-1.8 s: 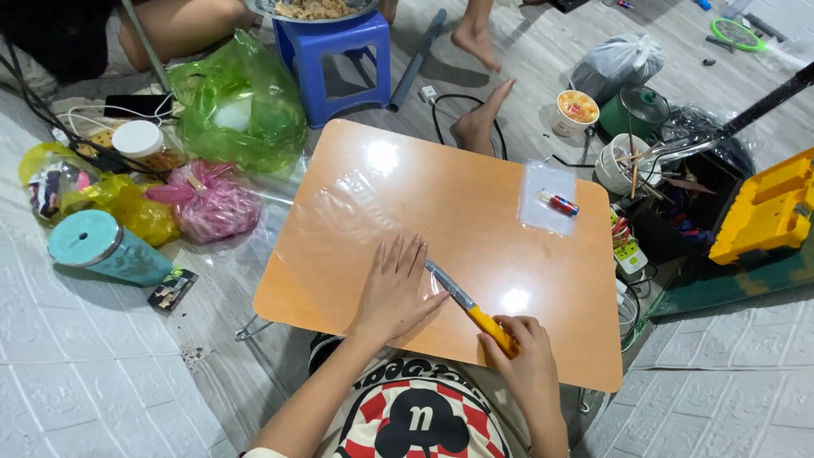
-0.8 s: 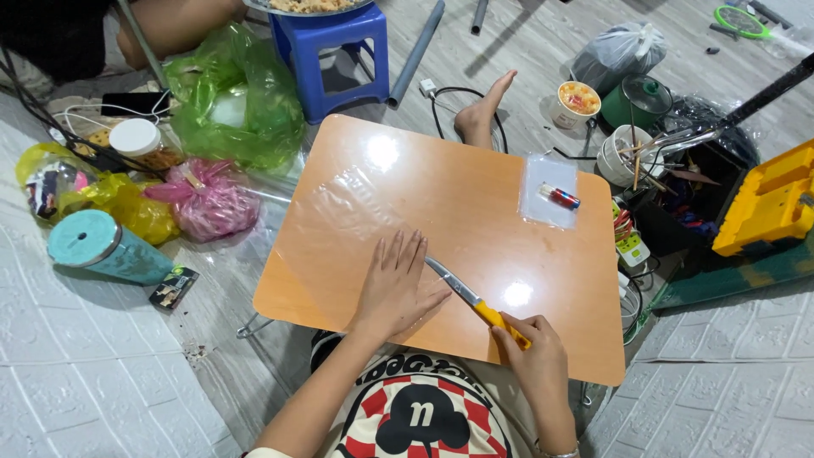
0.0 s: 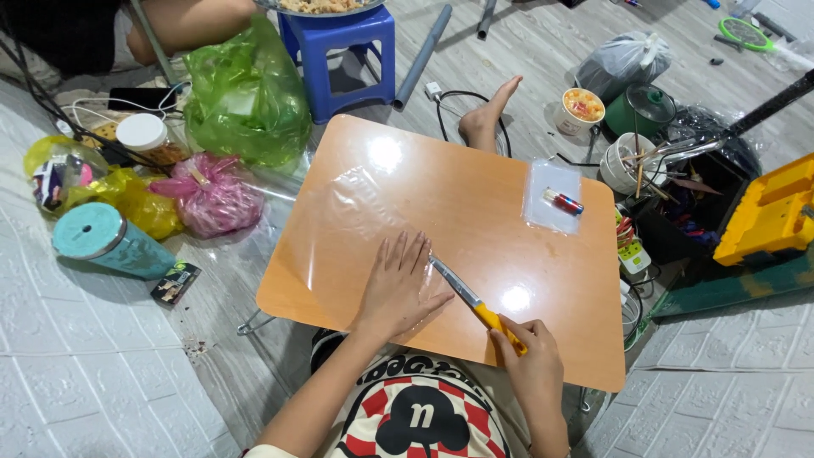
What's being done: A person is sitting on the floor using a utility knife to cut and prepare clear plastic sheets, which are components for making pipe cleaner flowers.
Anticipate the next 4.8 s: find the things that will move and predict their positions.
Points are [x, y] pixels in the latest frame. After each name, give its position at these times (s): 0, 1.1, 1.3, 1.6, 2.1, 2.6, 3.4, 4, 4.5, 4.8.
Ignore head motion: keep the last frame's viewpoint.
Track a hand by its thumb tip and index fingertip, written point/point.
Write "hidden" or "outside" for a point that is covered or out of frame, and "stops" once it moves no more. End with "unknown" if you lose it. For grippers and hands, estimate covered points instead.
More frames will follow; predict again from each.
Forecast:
yellow-handled knife: [478, 307] [468, 293] [465, 288] [465, 291] [458, 283] [468, 283] [520, 294] [506, 315] [461, 305] [465, 308]
large clear plastic sheet: [361, 246] [361, 246] [361, 246] [375, 262] [374, 253] [374, 253] [376, 249] [380, 250] [350, 262] [352, 261]
left hand: [452, 294]/[422, 240] [452, 295]/[422, 239] [452, 295]/[422, 238] [451, 287]/[416, 229] [438, 274]/[406, 218] [435, 273]/[405, 216] [448, 296]/[427, 242] [431, 281]/[431, 249] [414, 252]/[399, 205] [421, 264]/[394, 215]
right hand: [494, 335]/[505, 321] [480, 315]/[489, 301] [480, 309]/[488, 295] [479, 313]/[487, 299] [472, 308]/[479, 294] [485, 308]/[493, 293] [532, 321]/[538, 310] [528, 338]/[531, 326] [482, 326]/[484, 311] [486, 330]/[488, 316]

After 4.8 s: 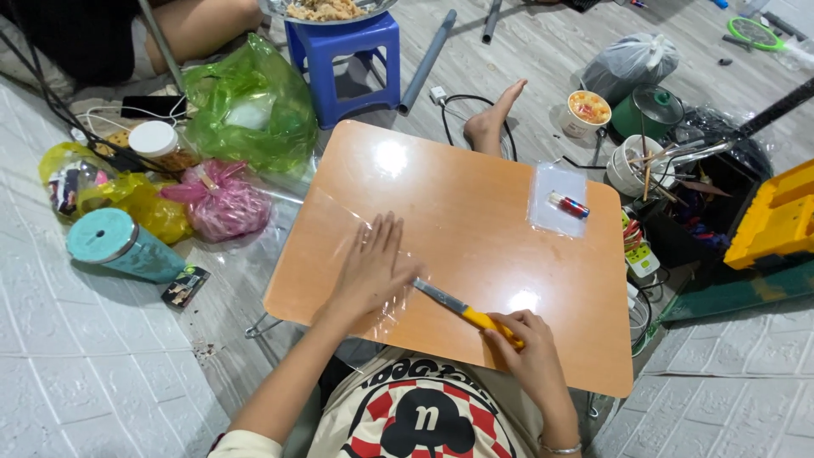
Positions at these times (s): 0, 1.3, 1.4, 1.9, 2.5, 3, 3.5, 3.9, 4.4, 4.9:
yellow-handled knife: [467, 312] [530, 324] [521, 325] [466, 320] [476, 329] [452, 314] [448, 288] [445, 286] [451, 286] [441, 279]
large clear plastic sheet: [354, 265] [374, 256] [369, 256] [374, 270] [370, 279] stops
left hand: [422, 268]/[396, 220] [429, 293]/[434, 254] [431, 280]/[423, 242] [437, 299]/[424, 255] [398, 277]/[391, 243] [402, 280]/[395, 246] [411, 263]/[398, 230] [417, 264]/[399, 229] [418, 264]/[400, 230] [422, 265]/[406, 232]
right hand: [488, 333]/[490, 320] [553, 353]/[559, 339] [545, 352]/[548, 338] [489, 343]/[492, 329] [502, 357]/[504, 340] [471, 338]/[477, 323] [464, 314]/[473, 295] [458, 313]/[467, 297] [468, 314]/[477, 300] [450, 299]/[458, 288]

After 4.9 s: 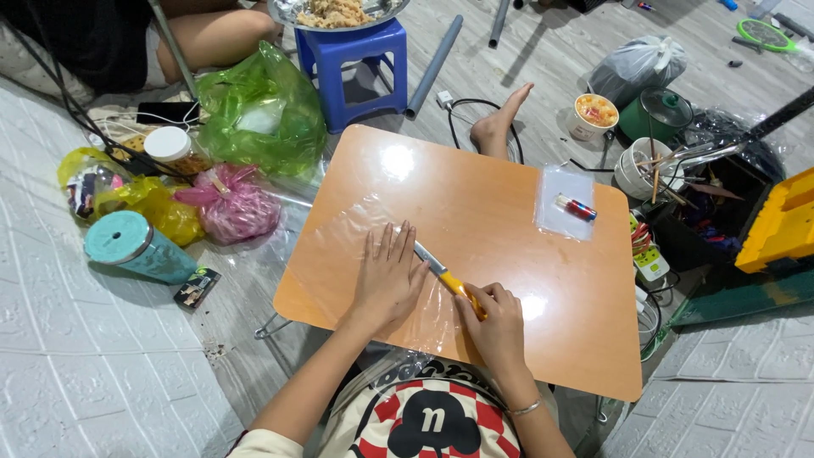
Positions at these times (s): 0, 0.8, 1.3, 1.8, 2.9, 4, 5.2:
yellow-handled knife: [448, 277] [451, 273] [455, 276] [454, 271] [444, 256] [444, 253] [422, 225]
left hand: [429, 263]/[413, 231] [426, 248]/[412, 209] stops
right hand: [457, 298]/[465, 286] [461, 300]/[472, 288] [467, 302]/[479, 292] [465, 296]/[474, 284] [453, 278]/[462, 269] [454, 273]/[462, 265] [436, 245]/[444, 238]

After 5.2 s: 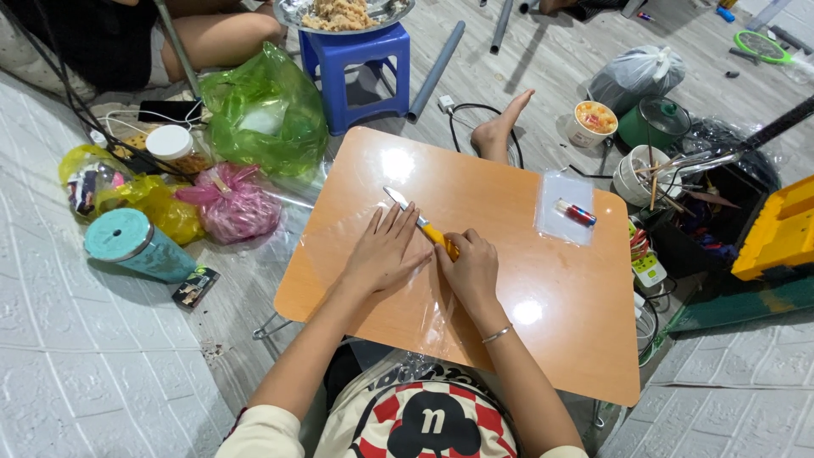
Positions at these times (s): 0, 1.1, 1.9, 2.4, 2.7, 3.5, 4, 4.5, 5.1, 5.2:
yellow-handled knife: [425, 226] [479, 223] [544, 283] [553, 295] [582, 326] [526, 316] [511, 307] [496, 315] [502, 312] [502, 312]
large clear plastic sheet: [388, 280] [411, 276] [403, 274] [436, 235] [440, 238] [431, 241] [426, 248] [408, 253] stops
left hand: [429, 256]/[416, 213] [421, 278]/[397, 227] [468, 287]/[453, 252] [442, 307]/[440, 281] [470, 315]/[465, 273] [459, 301]/[458, 275] [503, 286]/[507, 259] [475, 299]/[479, 262] [477, 291]/[475, 252] [475, 293]/[473, 250]
right hand: [439, 246]/[447, 239] [488, 245]/[496, 236] [561, 306]/[575, 283] [562, 324]/[573, 313] [598, 358]/[606, 350] [550, 344]/[550, 331] [531, 333]/[534, 321] [510, 348]/[517, 335] [510, 340]/[523, 332] [509, 340]/[522, 331]

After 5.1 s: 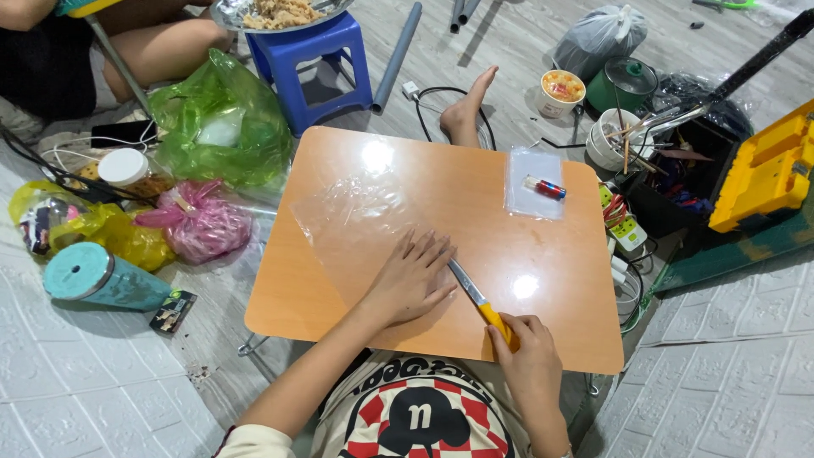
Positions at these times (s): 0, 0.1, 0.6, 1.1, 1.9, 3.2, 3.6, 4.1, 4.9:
yellow-handled knife: [482, 303] [482, 302] [484, 305] [489, 310] [504, 319] [487, 299] [493, 303] [477, 298] [481, 306]
right hand: [493, 330]/[505, 320] [492, 330]/[504, 319] [492, 332]/[506, 322] [496, 338]/[510, 329] [512, 344]/[523, 335] [496, 322]/[506, 312] [503, 327]/[512, 314] [488, 321]/[497, 308] [491, 330]/[501, 321]

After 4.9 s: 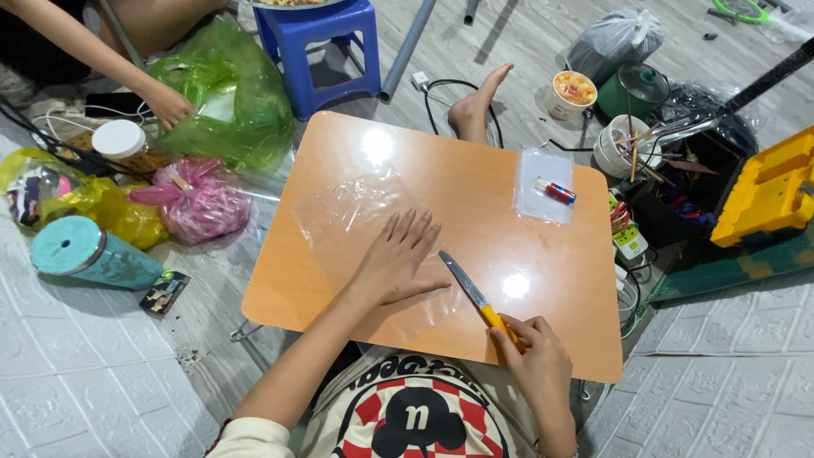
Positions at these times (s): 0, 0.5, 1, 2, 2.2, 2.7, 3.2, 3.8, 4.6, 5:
yellow-handled knife: [485, 307] [485, 305] [477, 297] [471, 293] [472, 295] [472, 298] [476, 299] [470, 294] [467, 299] [465, 300]
left hand: [448, 282]/[435, 223] [448, 282]/[433, 222] [448, 282]/[434, 222] [448, 283]/[433, 222] [447, 283]/[433, 225] [448, 287]/[433, 231] [448, 285]/[434, 230] [447, 285]/[432, 230] [431, 264]/[427, 226] [435, 277]/[421, 224]
right hand: [494, 331]/[504, 322] [493, 331]/[504, 321] [486, 319]/[498, 309] [478, 317]/[491, 305] [482, 321]/[496, 312] [480, 325]/[494, 315] [486, 325]/[498, 316] [480, 319]/[493, 311] [479, 325]/[490, 314] [473, 325]/[486, 317]

